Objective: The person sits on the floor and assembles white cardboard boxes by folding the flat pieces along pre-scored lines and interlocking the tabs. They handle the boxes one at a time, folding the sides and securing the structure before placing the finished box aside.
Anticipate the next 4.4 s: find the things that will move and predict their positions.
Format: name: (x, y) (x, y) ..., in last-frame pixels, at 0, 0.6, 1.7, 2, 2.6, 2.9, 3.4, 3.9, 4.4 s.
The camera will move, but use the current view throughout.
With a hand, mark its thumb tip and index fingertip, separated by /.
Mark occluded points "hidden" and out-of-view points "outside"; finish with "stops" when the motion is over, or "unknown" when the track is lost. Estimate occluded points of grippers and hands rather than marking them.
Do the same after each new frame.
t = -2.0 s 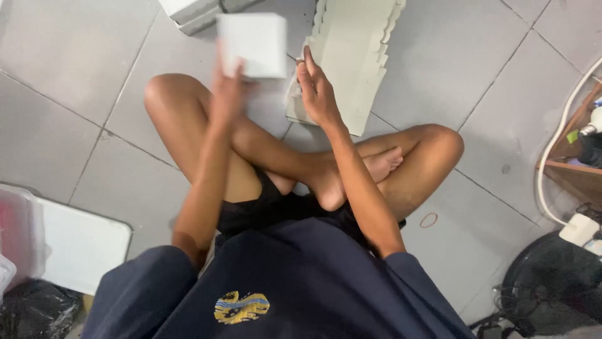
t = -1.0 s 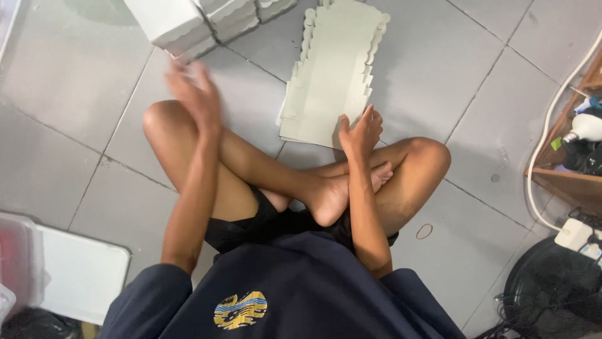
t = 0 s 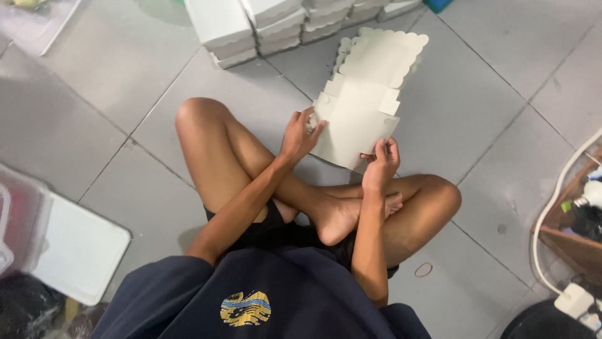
scalloped white cardboard box blank: (365, 102) (354, 99) (343, 89) (345, 92) (343, 97) stops
left hand: (324, 123)/(315, 110) (304, 108)/(302, 107) (339, 143)/(340, 130) (339, 143)/(339, 132) (339, 148)/(342, 140) stops
right hand: (383, 140)/(380, 137) (355, 154)/(383, 139) (357, 140)/(366, 143) (351, 139)/(349, 147) stops

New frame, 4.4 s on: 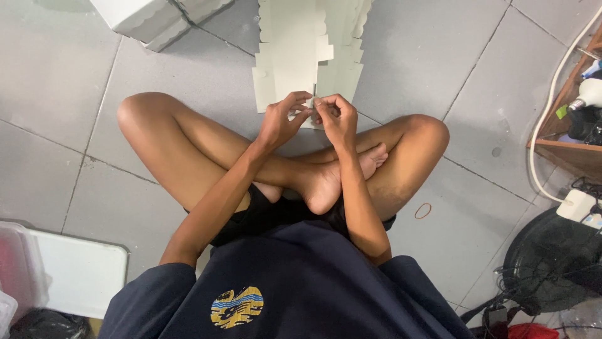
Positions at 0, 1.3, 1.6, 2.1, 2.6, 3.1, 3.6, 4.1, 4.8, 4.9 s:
scalloped white cardboard box blank: (292, 52) (289, 100) (271, 100) (266, 85) (267, 87) (269, 88) (272, 97) (280, 91) stops
left hand: (311, 112)/(311, 97) (326, 148)/(327, 141) (324, 104)/(324, 102) (309, 91)/(314, 81) (306, 88)/(310, 80) (316, 96)/(319, 90) (323, 100)/(322, 98) (320, 101)/(320, 95) (319, 103)/(317, 101) (318, 103)/(317, 101)
right hand: (315, 101)/(315, 106) (348, 95)/(337, 89) (338, 79)/(357, 58) (317, 103)/(319, 102) (320, 100)/(322, 103) (324, 101)/(324, 100) (324, 102)/(322, 105) (329, 97)/(329, 101) stops

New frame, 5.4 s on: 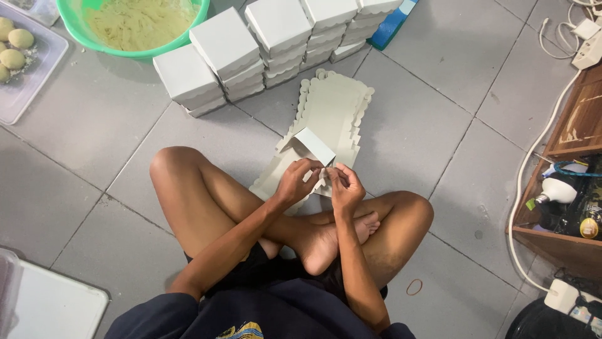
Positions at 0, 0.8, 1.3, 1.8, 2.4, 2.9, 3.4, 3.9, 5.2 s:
scalloped white cardboard box blank: (294, 162) (292, 163) (293, 159) (341, 175) (317, 186) (301, 186) (313, 143) (335, 126) (304, 129)
left hand: (320, 169)/(322, 168) (319, 169)/(327, 164) (318, 172)/(325, 166) (316, 219)/(315, 220) (275, 214)/(250, 180) (266, 187)/(263, 147) (291, 136)/(287, 128) (295, 126)/(275, 116) (322, 148)/(325, 145)
right hand: (328, 169)/(336, 166) (329, 169)/(330, 170) (322, 170)/(324, 176) (361, 166)/(342, 159) (336, 186)/(353, 161) (305, 218)/(321, 178) (341, 158)/(337, 143) (347, 148)/(347, 132) (332, 146)/(329, 156)

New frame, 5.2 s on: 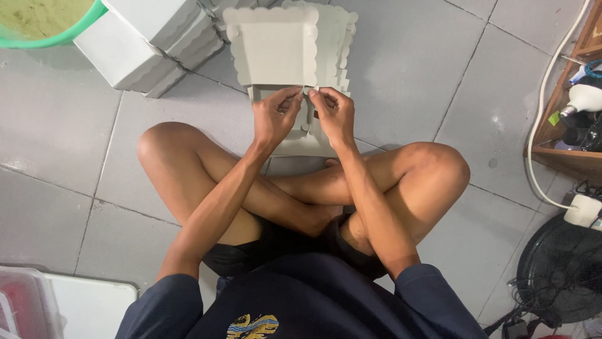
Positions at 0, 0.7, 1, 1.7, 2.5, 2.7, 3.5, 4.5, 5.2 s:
scalloped white cardboard box blank: (275, 75) (270, 74) (270, 72) (270, 81) (279, 73) (277, 73) (279, 85) (291, 90) (278, 94)
left hand: (300, 95)/(302, 91) (303, 95)/(298, 90) (300, 92)/(301, 93) (298, 100)/(300, 106) (306, 104)/(301, 93) (306, 102)/(302, 91) (287, 101)/(295, 103) (304, 99)/(301, 102) (291, 89)/(291, 95)
right hand: (313, 90)/(311, 103) (307, 93)/(306, 102) (309, 95)/(308, 101) (311, 94)/(310, 97) (306, 94)/(306, 103) (310, 94)/(307, 103) (363, 67)/(341, 65) (310, 87)/(323, 68) (306, 90)/(307, 101)

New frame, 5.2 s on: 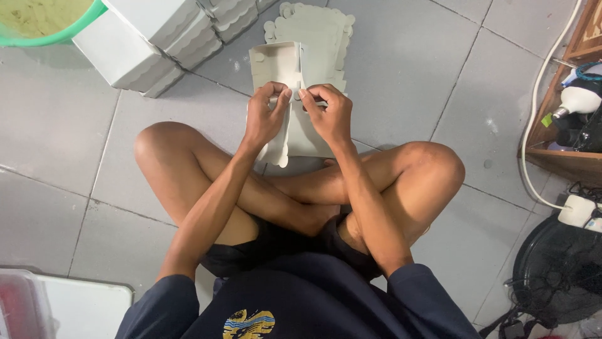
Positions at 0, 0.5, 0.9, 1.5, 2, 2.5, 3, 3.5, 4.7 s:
scalloped white cardboard box blank: (277, 94) (279, 98) (277, 102) (288, 117) (289, 118) (295, 74) (303, 84) (298, 109) (298, 115)
left hand: (289, 89)/(289, 95) (294, 95)/(296, 92) (295, 98)/(293, 90) (294, 102)/(289, 91) (298, 103)/(274, 86) (271, 84)/(266, 73) (274, 86)/(256, 79) (263, 86)/(248, 62) (263, 80)/(255, 72)
right hand: (304, 91)/(305, 102) (305, 89)/(305, 101) (300, 94)/(300, 99) (300, 95)/(306, 78) (301, 94)/(301, 83) (368, 70)/(331, 55) (314, 86)/(317, 92) (331, 87)/(338, 69) (338, 81)/(326, 77)

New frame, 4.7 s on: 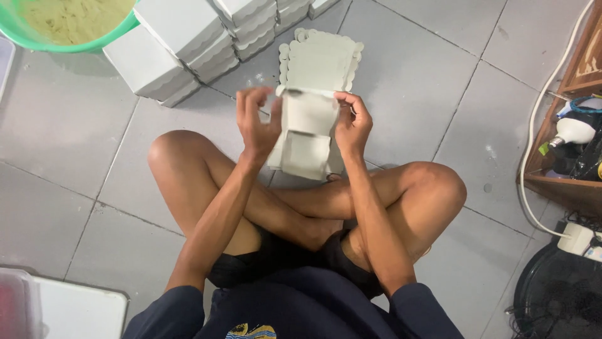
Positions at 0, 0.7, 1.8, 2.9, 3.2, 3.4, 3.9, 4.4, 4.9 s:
scalloped white cardboard box blank: (308, 130) (295, 138) (294, 140) (296, 139) (296, 139) (296, 137) (295, 141) (290, 140) (303, 144)
left hand: (278, 95)/(271, 88) (300, 110)/(299, 107) (306, 117)/(307, 115) (305, 119)/(308, 119) (305, 119)/(309, 120) (306, 120)/(309, 119) (309, 124)/(308, 114) (306, 120)/(308, 116) (304, 121)/(309, 126)
right hand: (347, 101)/(336, 96) (321, 110)/(321, 110) (317, 115)/(319, 119) (312, 116)/(317, 120) (313, 116)/(318, 120) (315, 116)/(318, 119) (310, 118)/(313, 121) (312, 120)/(314, 123) (316, 124)/(317, 116)

